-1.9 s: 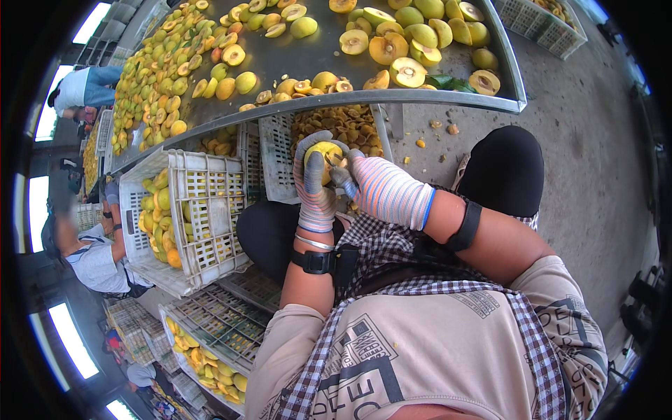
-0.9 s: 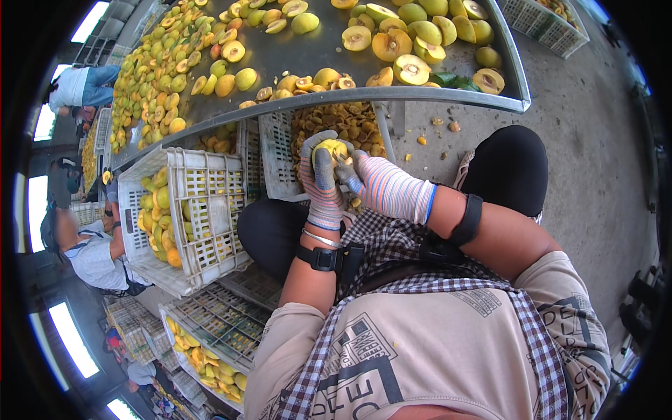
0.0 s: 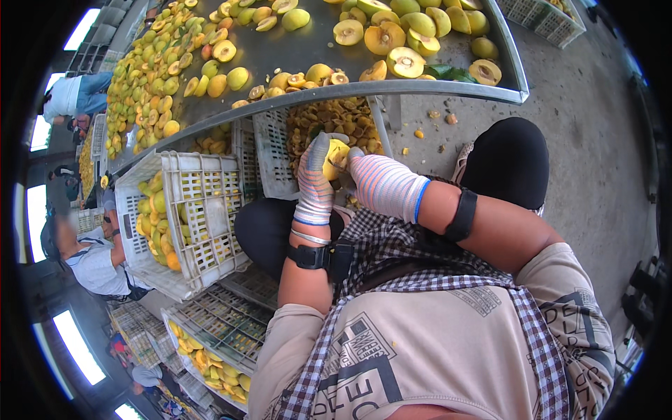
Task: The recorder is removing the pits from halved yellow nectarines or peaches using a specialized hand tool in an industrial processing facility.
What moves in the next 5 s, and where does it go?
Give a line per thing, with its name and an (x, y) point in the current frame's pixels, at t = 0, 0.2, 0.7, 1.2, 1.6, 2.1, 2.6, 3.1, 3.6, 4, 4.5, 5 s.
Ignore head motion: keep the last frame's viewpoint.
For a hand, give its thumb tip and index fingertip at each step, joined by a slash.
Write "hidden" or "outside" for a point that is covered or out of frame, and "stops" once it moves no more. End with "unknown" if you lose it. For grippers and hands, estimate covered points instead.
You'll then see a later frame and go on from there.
yellow peach half: (335, 157) (336, 155) (338, 154) (342, 157) (338, 157) (334, 158) (336, 152) (337, 148) stops
left hand: (317, 137)/(341, 139) (325, 137)/(341, 137) (326, 136)/(343, 136) (330, 135)/(349, 140) (327, 133)/(343, 135) (310, 141)/(337, 137) (317, 139)/(337, 134) (321, 135)/(339, 130) (325, 134)/(346, 136) (334, 133)/(342, 133) (335, 139)/(347, 137) (330, 134)/(345, 138)
right hand: (352, 186)/(359, 160) (352, 185)/(356, 161) (353, 183)/(356, 164) (357, 178)/(364, 164) (358, 175)/(364, 162) (330, 175)/(345, 183) (339, 180)/(346, 172) (337, 177)/(348, 176) (349, 183)/(363, 174) (350, 176)/(360, 158) (352, 184)/(352, 176) (365, 176)/(358, 162)

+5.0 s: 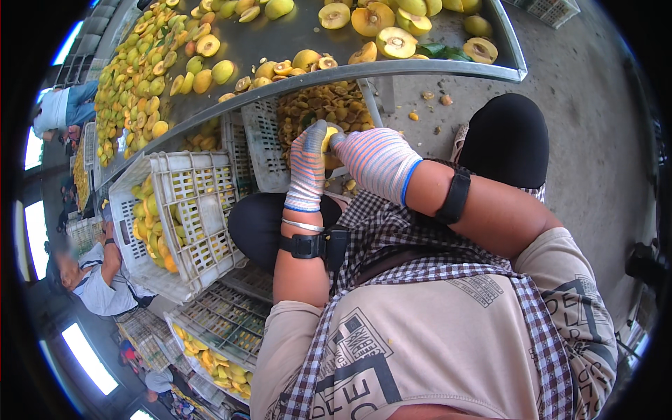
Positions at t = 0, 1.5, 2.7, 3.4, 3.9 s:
metal pitting tool: hidden (352, 141) (342, 123) (324, 121) (319, 126)
pale yellow peach half: (334, 16) (334, 16) (275, 123) (303, 128) (302, 123)
left hand: (319, 125)/(335, 128) (156, 123)/(130, 118) (244, 121)/(279, 97) (283, 118)/(304, 104) (283, 128)/(302, 107)
right hand: (358, 165)/(351, 151) (352, 159)/(361, 139) (338, 135)/(336, 118) (334, 140)/(341, 114) (331, 148)/(341, 126)

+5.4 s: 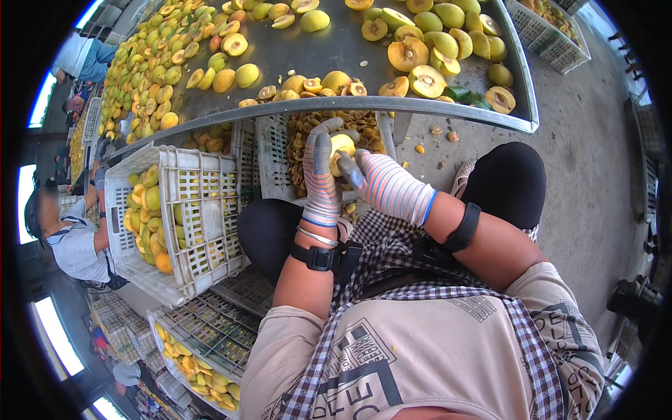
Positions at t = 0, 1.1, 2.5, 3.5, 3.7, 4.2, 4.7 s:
metal pitting tool: (348, 157) (345, 140) hidden (356, 148) (356, 149) (354, 152) (354, 155)
pale yellow peach half: (340, 153) (307, 147) hidden hidden hidden hidden hidden
orange peach half: (407, 54) (407, 54) (410, 54) (346, 152) (353, 149) (348, 152) (353, 158)
left hand: (316, 131)/(344, 128) (276, 142)/(303, 126) (406, 68)/(385, 46) (328, 147)/(331, 129) (330, 149)/(339, 128) (323, 152)/(333, 129) (337, 159)/(335, 132)
right hand: (344, 167)/(353, 166) (340, 152)/(348, 159) (367, 207)/(367, 188) (368, 167)/(379, 153) (370, 173)/(380, 154) (366, 178)/(377, 154) (366, 181)/(376, 159)

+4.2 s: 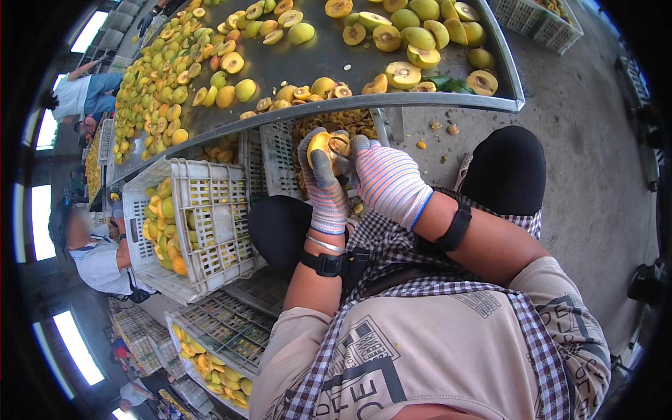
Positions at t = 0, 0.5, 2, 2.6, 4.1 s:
orange peach half: (327, 149) (329, 153) (340, 147) (336, 147) hidden
left hand: (309, 153)/(323, 132) (322, 157)/(322, 134) (319, 139)/(342, 135) (308, 149)/(331, 130) (395, 82)/(377, 62)
right hand: (356, 174)/(365, 151) (356, 177)/(365, 156) (347, 175)/(360, 168) (337, 167)/(345, 189) (370, 203)/(361, 192)

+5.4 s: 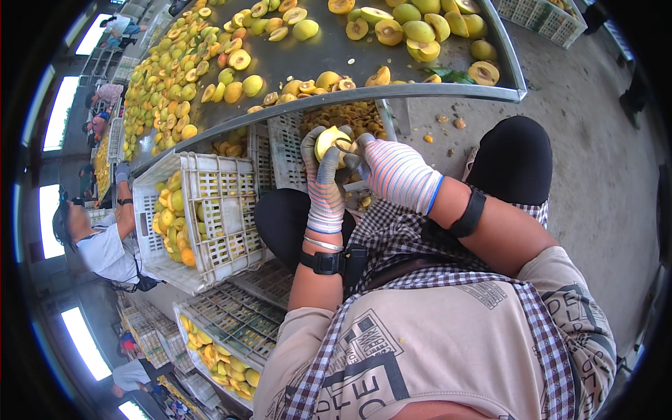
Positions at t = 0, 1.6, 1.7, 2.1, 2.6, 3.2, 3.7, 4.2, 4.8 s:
metal pitting tool: (346, 147) (364, 124) (362, 127) (349, 143) (348, 144) (346, 145) (347, 153) stops
yellow-green peach half: (332, 145) (337, 138) (334, 138) (332, 144) (337, 144) (339, 143) (344, 143) stops
left hand: (332, 148)/(324, 126) (342, 149)/(326, 126) (340, 149)/(325, 127) (325, 143)/(332, 129) (319, 147)/(331, 126) (313, 141)/(336, 123) (322, 135)/(344, 128) (331, 139)/(345, 130) (318, 141)/(342, 127)
right hand: (357, 162)/(368, 151) (350, 141)/(360, 133) (349, 145)/(357, 141) (352, 156)/(367, 142) (357, 164)/(371, 147) (350, 161)/(354, 152) (352, 167)/(363, 159) (354, 174)/(366, 162) (350, 176)/(358, 169)

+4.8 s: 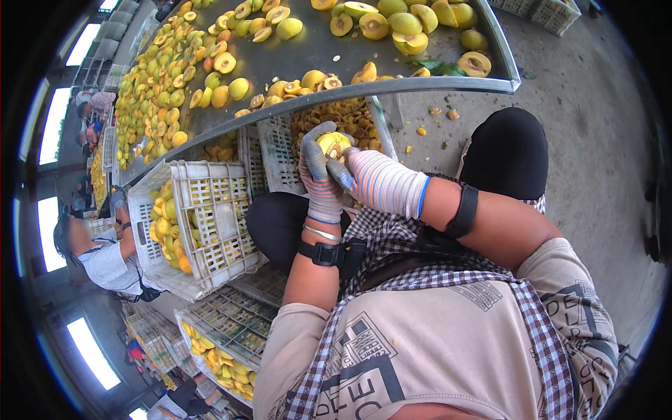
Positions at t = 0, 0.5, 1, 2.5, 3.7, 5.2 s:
yellow-green peach half: (410, 41) (410, 41) (410, 41) (403, 43) (316, 161) (332, 158)
left hand: (304, 145)/(329, 127) (311, 144)/(329, 128) (315, 133)/(323, 130) (411, 50)/(381, 32) (328, 156)/(318, 138) (318, 147)/(330, 136)
right hand: (339, 178)/(347, 169) (327, 177)/(340, 176) (358, 170)/(360, 156) (358, 195)/(351, 183) (358, 173)/(362, 154) (356, 182)/(362, 161)

